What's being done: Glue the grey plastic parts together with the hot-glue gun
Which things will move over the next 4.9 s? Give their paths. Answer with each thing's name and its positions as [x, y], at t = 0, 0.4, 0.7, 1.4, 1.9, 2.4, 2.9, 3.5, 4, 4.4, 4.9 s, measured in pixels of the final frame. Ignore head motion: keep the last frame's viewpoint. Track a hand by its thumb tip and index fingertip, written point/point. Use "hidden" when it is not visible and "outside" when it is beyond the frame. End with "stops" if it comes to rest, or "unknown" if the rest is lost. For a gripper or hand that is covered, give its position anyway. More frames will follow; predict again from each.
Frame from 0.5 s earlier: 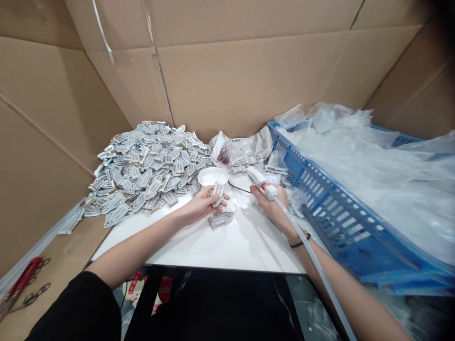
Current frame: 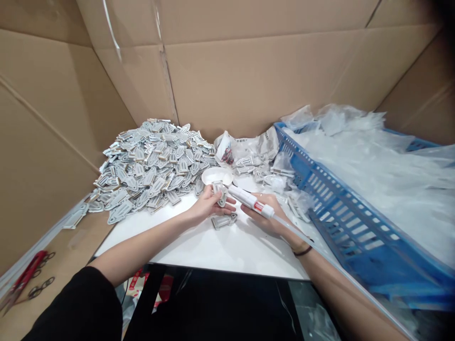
white hot-glue gun: [250, 201] [249, 202] [250, 203] [251, 202] [252, 200] [263, 194] [251, 204] [251, 204] [255, 202] [261, 196] [264, 191]
grey arch-shaped plastic part: [220, 194] [220, 195] [221, 196] [222, 196] [222, 195] [224, 195] [221, 191] [221, 191] [221, 191] [204, 171] [180, 127]
left hand: [225, 191]/[221, 190] [227, 191]/[223, 192] [228, 193]/[225, 193] [228, 193]/[225, 192] [227, 193]/[224, 194] [227, 197]/[222, 198] [225, 192]/[219, 193] [227, 192]/[220, 193] [225, 192]/[222, 192] [200, 172]/[200, 175] [177, 131]/[182, 129]
right hand: [242, 206]/[252, 215] [241, 208]/[250, 215] [242, 208]/[251, 216] [243, 208]/[253, 216] [245, 206]/[255, 215] [251, 197]/[265, 209] [244, 209]/[253, 217] [244, 209]/[255, 218] [247, 205]/[259, 216] [250, 199]/[266, 211] [254, 192]/[267, 205]

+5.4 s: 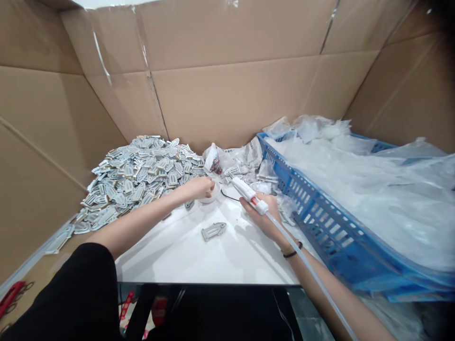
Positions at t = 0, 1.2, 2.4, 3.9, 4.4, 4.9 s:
grey arch-shaped plastic part: [213, 231] [213, 231] [210, 225] [208, 222] [209, 208] [211, 213]
left hand: [210, 197]/[212, 194] [216, 228]/[209, 227] [216, 226]/[213, 221] [211, 229]/[208, 221] [209, 208]/[214, 210] [217, 214]/[210, 210]

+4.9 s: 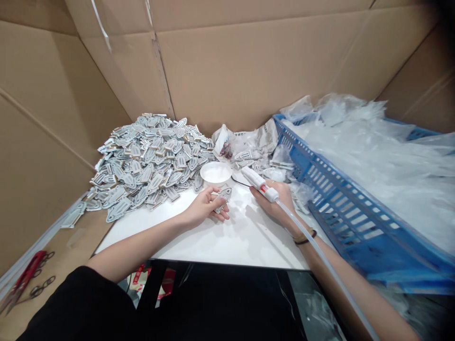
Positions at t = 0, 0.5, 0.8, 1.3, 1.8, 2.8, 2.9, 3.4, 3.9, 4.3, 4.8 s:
white hot-glue gun: [259, 185] [260, 184] [259, 184] [259, 185] [258, 185] [258, 185] [258, 185] [247, 198] [248, 198] [249, 198] [254, 194]
left hand: [229, 198]/[221, 194] [230, 200]/[220, 201] [229, 200]/[221, 195] [228, 195]/[220, 194] [225, 190]/[221, 194] [218, 196]/[222, 191] [221, 196]/[222, 192] [224, 194]/[223, 188] stops
right hand: [252, 188]/[264, 198] [252, 188]/[263, 198] [252, 189]/[264, 197] [252, 188]/[265, 197] [251, 189]/[263, 198] [250, 189]/[260, 199] [250, 189]/[262, 199] [243, 205]/[253, 211] [243, 205]/[254, 211] [244, 205]/[254, 211] [245, 199]/[257, 206]

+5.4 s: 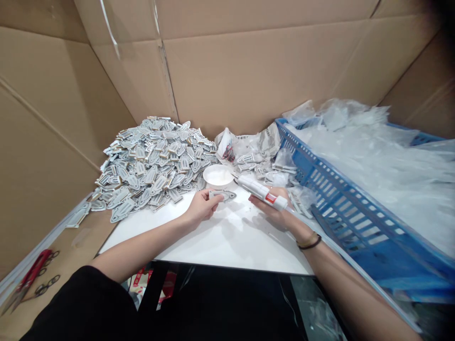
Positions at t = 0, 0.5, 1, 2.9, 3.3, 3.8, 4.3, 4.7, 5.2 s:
white hot-glue gun: [261, 192] [258, 195] [253, 200] [266, 192] [265, 192] [294, 175] [310, 171] [306, 172] [296, 173]
grey arch-shaped plastic part: [222, 195] [219, 193] [219, 196] [212, 199] [177, 140] hidden hidden hidden hidden
small clear plastic bag: hidden hidden hidden hidden hidden [271, 200] [284, 185] [277, 205] [265, 215]
left hand: [226, 195]/[218, 200] [223, 194]/[220, 190] [222, 193]/[222, 196] [211, 198]/[209, 202] [176, 141]/[175, 144] [192, 119]/[190, 122] [275, 194]/[272, 191] [259, 213]/[255, 214] [253, 210]/[246, 209]
right hand: [251, 196]/[265, 206] [248, 200]/[260, 209] [245, 207]/[259, 213] [252, 199]/[255, 205] [252, 198]/[261, 207] [276, 176]/[272, 183] [294, 168]/[284, 176] [290, 169]/[280, 178] [281, 172]/[279, 183]

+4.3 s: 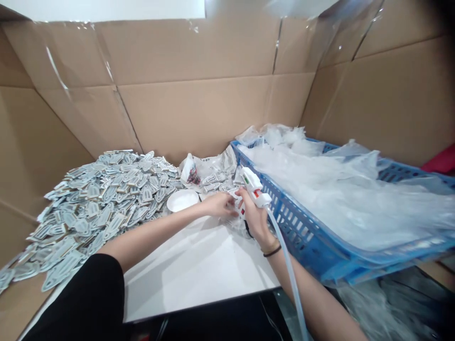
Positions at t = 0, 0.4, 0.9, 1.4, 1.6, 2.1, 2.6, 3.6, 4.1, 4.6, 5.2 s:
white hot-glue gun: [255, 188] [251, 189] [245, 191] [233, 192] [231, 192] [233, 205] [232, 203] [230, 199] stops
small clear plastic bag: [236, 204] [225, 226] [223, 237] [200, 218] [214, 214] [440, 174] hidden hidden hidden hidden hidden
grey arch-shaped plastic part: hidden hidden [219, 235] [193, 240] stops
grey arch-shaped plastic part: hidden hidden [225, 230] [192, 234] [187, 231] [193, 237] [190, 235] [184, 232] stops
left hand: [236, 212]/[233, 210] [218, 236]/[216, 238] [217, 233]/[212, 233] [197, 196]/[192, 197] [209, 188]/[203, 188] [371, 164]/[364, 155] [240, 249]/[247, 250] [193, 218]/[189, 218] [183, 206]/[187, 204] [184, 197]/[185, 199] [185, 221]/[184, 220]
right hand: [241, 187]/[237, 195] [237, 189]/[234, 197] [232, 192]/[234, 202] [226, 196]/[234, 209] [224, 197]/[230, 208] [226, 202]/[223, 203] unknown

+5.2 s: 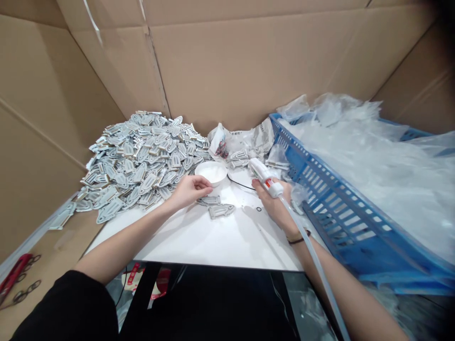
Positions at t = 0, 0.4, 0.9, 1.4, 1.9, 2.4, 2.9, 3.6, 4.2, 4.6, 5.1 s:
left hand: [213, 191]/[211, 190] [210, 193]/[215, 192] [216, 205]/[220, 206] [221, 204]/[219, 207] [224, 212]/[223, 211] [223, 216]/[225, 210] [217, 177]/[217, 177] [221, 175]/[223, 173] [210, 167]/[213, 162] [211, 188]/[210, 189] [214, 200]/[213, 198]

